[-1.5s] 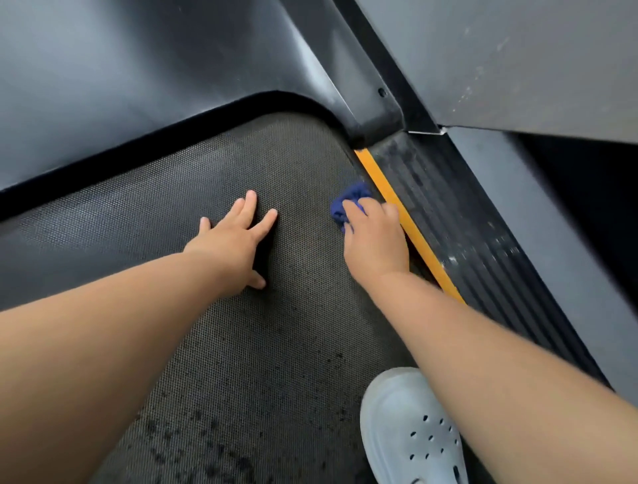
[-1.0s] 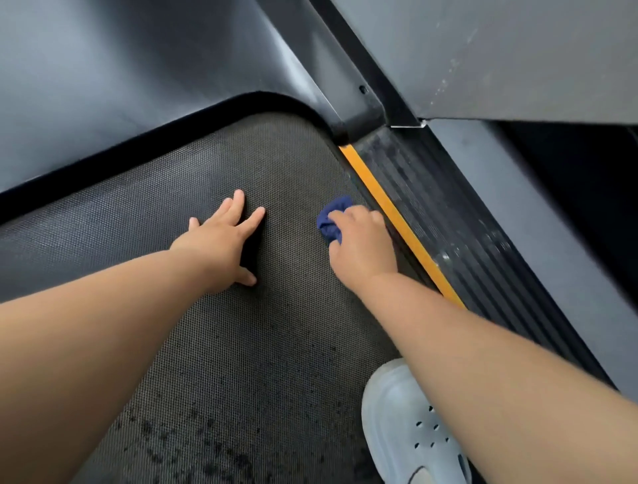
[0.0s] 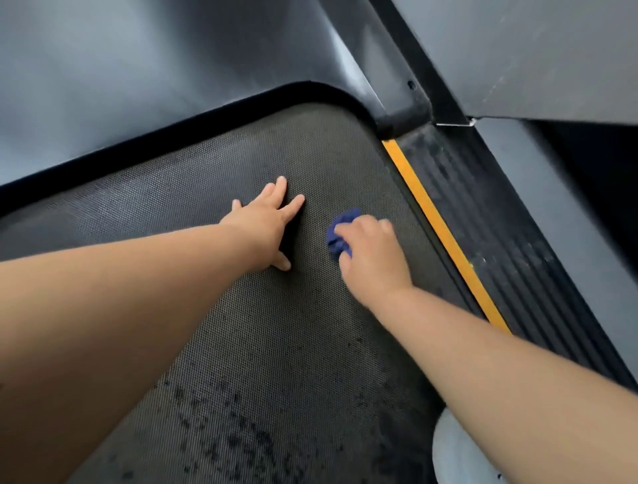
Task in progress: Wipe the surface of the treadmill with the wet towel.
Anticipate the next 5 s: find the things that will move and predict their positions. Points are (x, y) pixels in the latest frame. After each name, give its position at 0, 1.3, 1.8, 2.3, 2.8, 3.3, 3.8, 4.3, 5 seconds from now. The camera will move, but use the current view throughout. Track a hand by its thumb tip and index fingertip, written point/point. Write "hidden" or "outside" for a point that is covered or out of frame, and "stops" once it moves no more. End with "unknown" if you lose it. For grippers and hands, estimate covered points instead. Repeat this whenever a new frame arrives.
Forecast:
blue towel: (342, 233) (317, 212) (310, 234) (301, 241) (264, 290) (257, 324) (255, 290) (233, 303) (245, 277)
left hand: (287, 268)/(302, 192) (241, 263)/(259, 188) (246, 263)/(254, 183) (242, 284)/(217, 227) (232, 343)/(182, 275) (231, 340)/(157, 284) (204, 278)/(222, 279) (193, 264)/(212, 253) (194, 234)/(138, 168)
right hand: (346, 242)/(341, 231) (317, 228)/(313, 207) (324, 248)/(313, 228) (315, 262)/(302, 247) (284, 307)/(271, 298) (268, 328)/(249, 315) (264, 278)/(226, 233) (277, 313)/(237, 267) (272, 332)/(246, 291)

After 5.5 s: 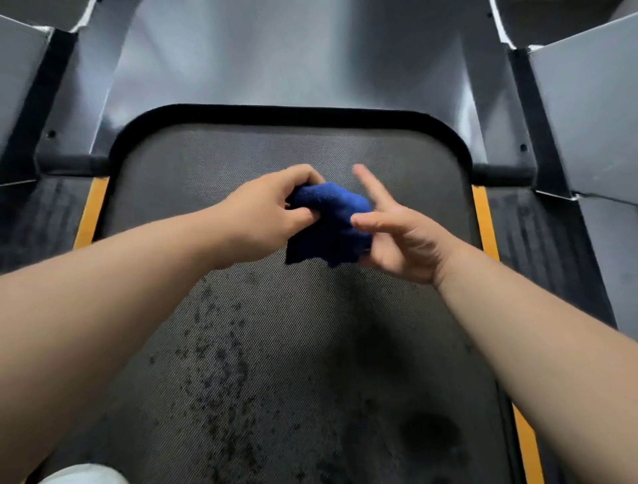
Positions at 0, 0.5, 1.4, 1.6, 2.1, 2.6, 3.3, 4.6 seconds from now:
blue towel: (329, 224) (313, 243) (288, 272) (290, 235) (277, 210) (276, 192) (236, 268) (251, 252)
left hand: (315, 211)/(327, 201) (226, 293)/(200, 229) (204, 313)/(190, 236) (204, 310)/(191, 234) (202, 311)/(191, 235) (203, 309)/(176, 240) stops
right hand: (346, 226)/(343, 174) (306, 266)/(321, 258) (298, 296)/(287, 283) (302, 245)/(289, 239) (293, 220)/(285, 212) (287, 207)/(276, 196) (257, 303)/(231, 298) (251, 276)/(223, 260)

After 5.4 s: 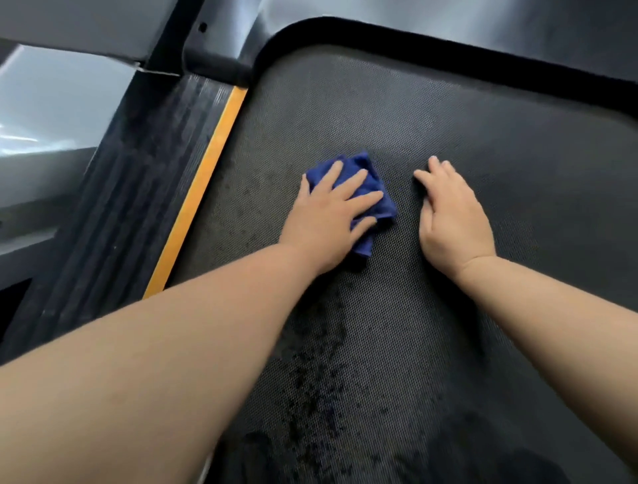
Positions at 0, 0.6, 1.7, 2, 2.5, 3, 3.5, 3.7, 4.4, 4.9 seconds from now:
blue towel: (349, 198) (288, 173) (332, 172) (339, 207) (318, 180) (290, 158) (263, 152) (234, 207) (256, 124) (253, 139)
left hand: (377, 221)/(379, 193) (309, 184)/(300, 150) (346, 189)/(340, 150) (345, 224)/(343, 191) (285, 223)/(266, 166) (198, 213)/(175, 175) (186, 209)/(177, 167) (183, 202)/(177, 162) stops
right hand: (428, 198)/(418, 173) (425, 200)/(418, 170) (423, 201)/(417, 168) (423, 204)/(418, 168) (314, 193)/(326, 166) (285, 182)/(280, 151) (263, 170)/(263, 155) (247, 229)/(234, 219) (271, 130)/(255, 117) (265, 143)/(254, 133)

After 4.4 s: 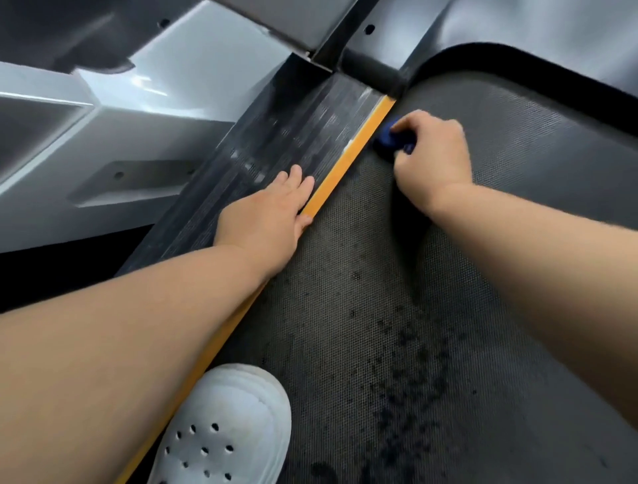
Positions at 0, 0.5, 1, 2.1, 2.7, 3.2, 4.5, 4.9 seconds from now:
blue towel: (395, 138) (389, 152) (384, 174) (340, 211) (279, 288) (280, 290) (390, 282) (438, 274)
left hand: (310, 204)/(313, 160) (308, 203)/(314, 159) (273, 262)/(292, 192) (266, 265)/(295, 193) (267, 265)/(278, 213) (267, 265)/(278, 213) (338, 358)/(343, 269) (338, 357)/(343, 270)
right hand: (409, 148)/(394, 130) (402, 160)/(391, 147) (398, 183)/(382, 167) (345, 220)/(332, 200) (292, 318)/(274, 297) (297, 325)/(280, 301) (394, 303)/(399, 282) (447, 299)/(449, 281)

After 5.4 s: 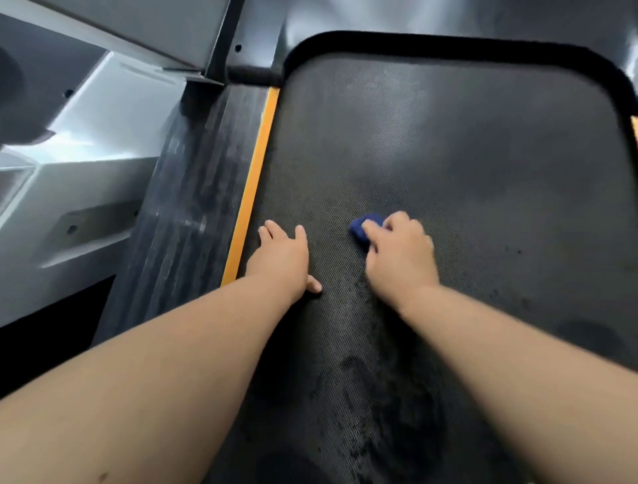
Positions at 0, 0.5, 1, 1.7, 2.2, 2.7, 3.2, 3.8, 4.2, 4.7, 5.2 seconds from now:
blue towel: (367, 229) (364, 265) (359, 256) (374, 224) (398, 231) (411, 231) (433, 254) (437, 219) (451, 248) (471, 266) (484, 268)
left hand: (322, 284)/(297, 219) (334, 286)/(322, 209) (332, 283)/(322, 207) (333, 284)/(324, 208) (362, 286)/(359, 206) (375, 278)/(369, 206) (404, 278)/(390, 215) (401, 277)/(402, 208) (398, 274)/(414, 219) (434, 276)/(430, 223) (435, 274)/(437, 216)
right hand: (373, 248)/(368, 233) (368, 288)/(361, 267) (359, 276)/(356, 257) (380, 224)/(377, 212) (408, 232)/(402, 219) (418, 229)/(413, 213) (440, 258)/(435, 240) (446, 218)/(437, 207) (460, 250)/(455, 235) (482, 275)/(474, 262) (488, 287)/(477, 273)

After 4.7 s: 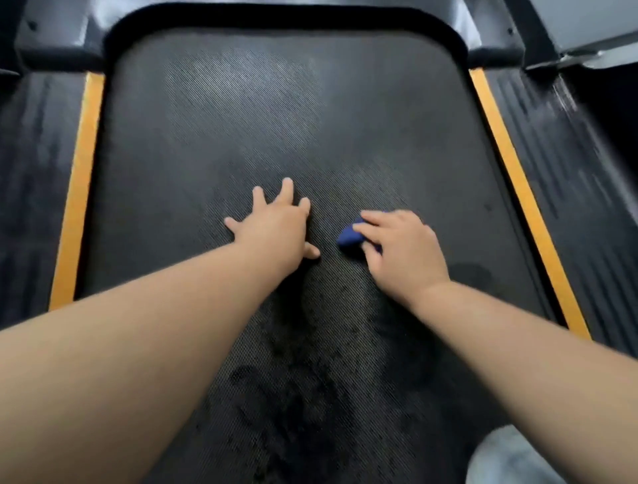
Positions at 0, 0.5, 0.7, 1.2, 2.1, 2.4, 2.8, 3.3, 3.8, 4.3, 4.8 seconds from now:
blue towel: (353, 236) (364, 235) (353, 186) (375, 247) (386, 245) (403, 239) (391, 211) (397, 246) (403, 227) (419, 213) (423, 177)
left hand: (320, 255)/(309, 201) (322, 252)/(314, 192) (321, 253)/(314, 193) (321, 255)/(315, 192) (321, 253)/(314, 189) (335, 250)/(328, 183) (361, 234)/(345, 166) (360, 235)/(347, 168) (357, 236)/(348, 169) (383, 246)/(379, 175) (394, 247)/(391, 177)
right hand: (364, 243)/(355, 231) (370, 254)/(360, 242) (359, 189)/(351, 182) (382, 260)/(370, 249) (393, 248)/(389, 204) (413, 252)/(396, 226) (391, 213)/(390, 197) (399, 251)/(395, 239) (411, 233)/(402, 219) (425, 211)/(417, 198) (437, 171)/(428, 166)

